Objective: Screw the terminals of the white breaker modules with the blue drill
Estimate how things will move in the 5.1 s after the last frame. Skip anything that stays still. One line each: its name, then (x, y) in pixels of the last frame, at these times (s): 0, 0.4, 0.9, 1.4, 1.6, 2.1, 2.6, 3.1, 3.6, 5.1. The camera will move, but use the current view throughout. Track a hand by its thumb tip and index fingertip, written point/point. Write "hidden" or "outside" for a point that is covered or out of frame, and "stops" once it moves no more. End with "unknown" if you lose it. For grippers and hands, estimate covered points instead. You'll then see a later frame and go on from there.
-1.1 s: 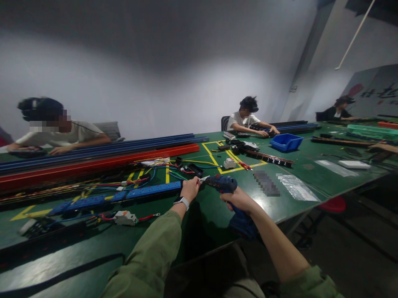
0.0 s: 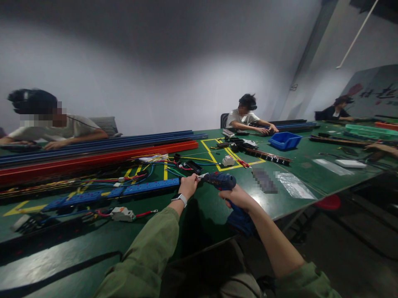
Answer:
blue cordless drill: (228, 189) (228, 188) (228, 189) (228, 189) (228, 189) (228, 188) (228, 189) (228, 188) (228, 189) (236, 186)
right hand: (220, 194)/(221, 193) (220, 195)/(220, 192) (221, 195)/(222, 193) (220, 194)/(220, 191) (220, 195)/(221, 192) (220, 194)/(222, 193) (221, 195)/(221, 192) (220, 195)/(220, 192) (220, 195)/(220, 192) (228, 188)/(227, 188)

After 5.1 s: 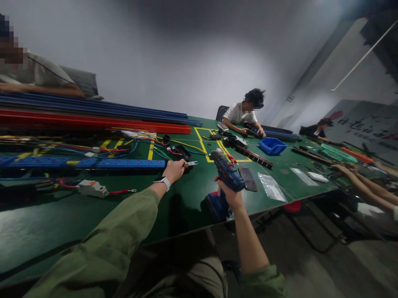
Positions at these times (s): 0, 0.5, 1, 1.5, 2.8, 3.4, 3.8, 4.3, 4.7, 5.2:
blue cordless drill: (226, 180) (224, 174) (224, 173) (225, 173) (212, 182) stops

